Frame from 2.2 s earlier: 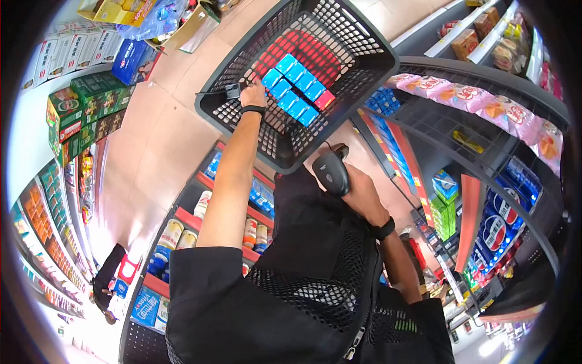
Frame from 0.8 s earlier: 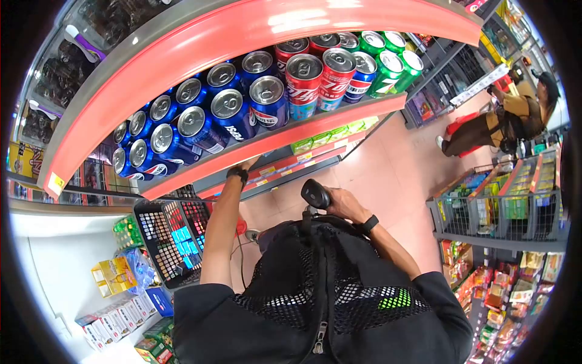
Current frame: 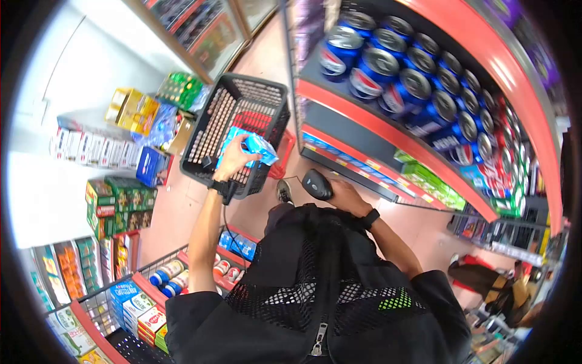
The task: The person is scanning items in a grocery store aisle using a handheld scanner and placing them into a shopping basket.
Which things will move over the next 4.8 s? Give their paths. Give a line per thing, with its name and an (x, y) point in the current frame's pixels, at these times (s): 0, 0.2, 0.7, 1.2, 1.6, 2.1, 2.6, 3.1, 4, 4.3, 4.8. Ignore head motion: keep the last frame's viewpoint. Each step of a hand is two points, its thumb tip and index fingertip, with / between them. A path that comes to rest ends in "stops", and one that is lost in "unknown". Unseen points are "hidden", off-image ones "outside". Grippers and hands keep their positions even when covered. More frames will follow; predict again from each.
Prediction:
black handheld barcode scanner: (316, 185) (292, 185) (279, 170) (280, 164) (284, 163) (339, 174) (403, 203) (398, 195) (285, 176) (283, 173) (290, 174)
blue drink carton: (252, 147) (223, 156) (223, 164) (224, 161) (225, 158) stops
green drink carton: hidden hidden hidden hidden hidden hidden hidden (380, 153) (223, 158) (230, 167) hidden
left hand: (260, 157)/(248, 137) (224, 167)/(222, 148) (223, 166)/(231, 154) (232, 157)/(231, 154) (229, 155)/(226, 153) (327, 149)/(333, 137) (415, 152)/(415, 140) (379, 154)/(372, 136) (222, 168)/(224, 148) (226, 173)/(233, 158) (233, 161)/(237, 157)
right hand: (322, 196)/(324, 186) (295, 195)/(296, 183) (278, 180)/(283, 167) (279, 172)/(285, 159) (278, 173)/(288, 160) (334, 185)/(342, 177) (400, 218)/(407, 206) (399, 210)/(402, 199) (287, 189)/(289, 172) (279, 189)/(286, 170) (287, 184)/(295, 171)

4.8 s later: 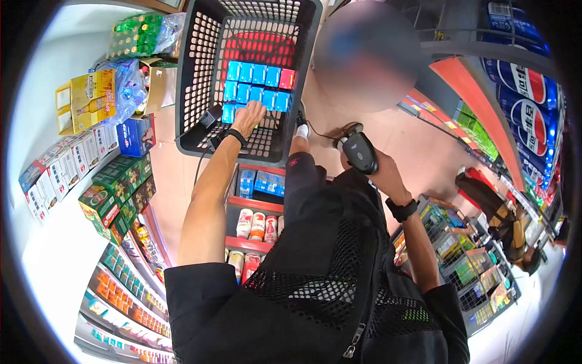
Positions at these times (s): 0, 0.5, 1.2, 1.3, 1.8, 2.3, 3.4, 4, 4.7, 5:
black handheld barcode scanner: (360, 153) (359, 157) (380, 169) (394, 168) (437, 183) (446, 191) (417, 184) (361, 170) (345, 155) (341, 155)
green drink carton: hidden hidden hidden hidden (483, 136) (485, 133) (401, 158) (277, 150) (272, 136) (271, 131)
left hand: (253, 117)/(258, 111) (253, 110)/(254, 106) (286, 111)/(285, 110) (297, 109)/(294, 107) (463, 143)/(478, 138) (471, 129)/(487, 135) (397, 154)/(373, 135) (276, 158)/(275, 133) (273, 119)/(272, 114) (269, 116)/(270, 114)
right hand: (361, 169)/(365, 146) (359, 173)/(363, 151) (376, 187)/(383, 163) (387, 188)/(394, 163) (431, 196)/(439, 183) (443, 201)/(447, 192) (421, 194)/(423, 179) (362, 188)/(363, 160) (345, 171)/(349, 149) (342, 168)/(343, 148)

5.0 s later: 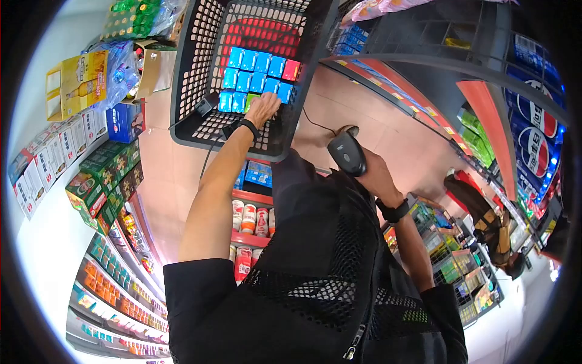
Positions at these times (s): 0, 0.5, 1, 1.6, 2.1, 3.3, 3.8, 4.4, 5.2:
black handheld barcode scanner: (347, 154) (350, 155) (385, 167) (439, 197) (439, 198) (367, 183) (364, 165) (359, 168) (359, 168)
green drink carton: hidden hidden hidden hidden (457, 103) (284, 128) (281, 130) (275, 126) (278, 115)
left hand: (269, 107)/(271, 105) (269, 102)/(269, 101) (337, 132)/(332, 126) (476, 135)/(482, 124) (472, 123)/(479, 108) (296, 168)/(277, 140) (276, 151)/(288, 126) (270, 141)/(286, 117) (273, 118)/(286, 102)
right hand: (348, 168)/(350, 147) (351, 172)/(355, 148) (379, 186)/(387, 163) (433, 207)/(442, 195) (434, 209)/(441, 198) (370, 198)/(368, 178) (364, 180)/(367, 154) (358, 183)/(364, 157) (358, 183)/(363, 161)

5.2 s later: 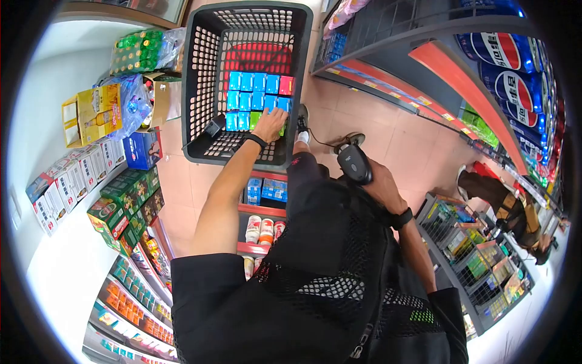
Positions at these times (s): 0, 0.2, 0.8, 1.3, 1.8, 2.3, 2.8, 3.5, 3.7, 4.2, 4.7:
black handheld barcode scanner: (355, 164) (357, 163) (362, 156) (419, 155) (465, 179) (462, 177) (458, 183) (394, 182) (376, 178) (367, 162) (370, 157)
green drink carton: hidden hidden hidden hidden (486, 126) (481, 122) (460, 146) (352, 166) (292, 135) (285, 62) (287, 64)
left hand: (275, 131)/(284, 115) (277, 129)/(284, 114) (276, 118)/(268, 118) (407, 141)/(406, 137) (475, 116)/(491, 125) (474, 116)/(482, 118) (463, 151)/(455, 128) (358, 174)/(327, 156) (302, 148)/(270, 126) (285, 73)/(281, 51) (288, 68)/(291, 55)
right hand: (354, 178)/(358, 156) (356, 176)/(361, 155) (362, 173)/(365, 150) (416, 172)/(422, 152) (461, 189)/(465, 181) (457, 189)/(464, 175) (455, 193)/(460, 179) (401, 192)/(397, 174) (383, 189)/(377, 169) (366, 175)/(369, 154) (366, 169)/(372, 154)

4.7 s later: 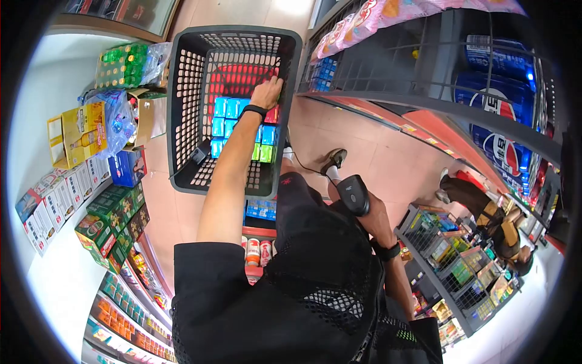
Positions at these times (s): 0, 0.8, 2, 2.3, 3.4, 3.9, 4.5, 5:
black handheld barcode scanner: (354, 195) (357, 188) (439, 202) (440, 199) (403, 205) (362, 189) (352, 169) (352, 172)
green drink carton: hidden hidden hidden hidden (350, 191) (263, 98) (268, 89) (266, 87)
left hand: (274, 97)/(278, 83) (267, 111)/(263, 110) (465, 148)/(469, 135) (469, 150)/(469, 133) (363, 218)/(353, 196) (259, 113)/(260, 85) (262, 91)/(266, 77) (259, 87)/(264, 74)
right hand: (350, 207)/(356, 192) (356, 203)/(362, 181) (436, 212)/(440, 202) (437, 210)/(441, 199) (402, 221)/(403, 198) (363, 204)/(361, 182) (349, 183)/(352, 161) unknown

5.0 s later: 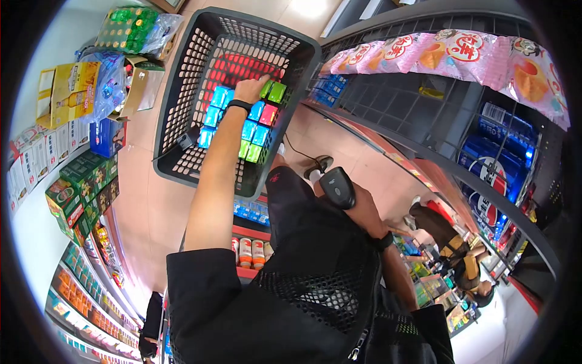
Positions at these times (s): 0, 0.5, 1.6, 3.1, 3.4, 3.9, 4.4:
black handheld barcode scanner: (338, 192) (337, 195) (418, 225) (398, 224) (348, 229) (313, 211) (333, 196)
green drink carton: hidden hidden hidden (390, 198) (323, 211) (244, 143) (248, 126)
left hand: (259, 87)/(268, 76) (241, 105)/(235, 112) (442, 189)/(455, 190) (393, 205)/(384, 181) (326, 219)/(298, 196) (242, 157)/(234, 130) (247, 93)/(255, 80)

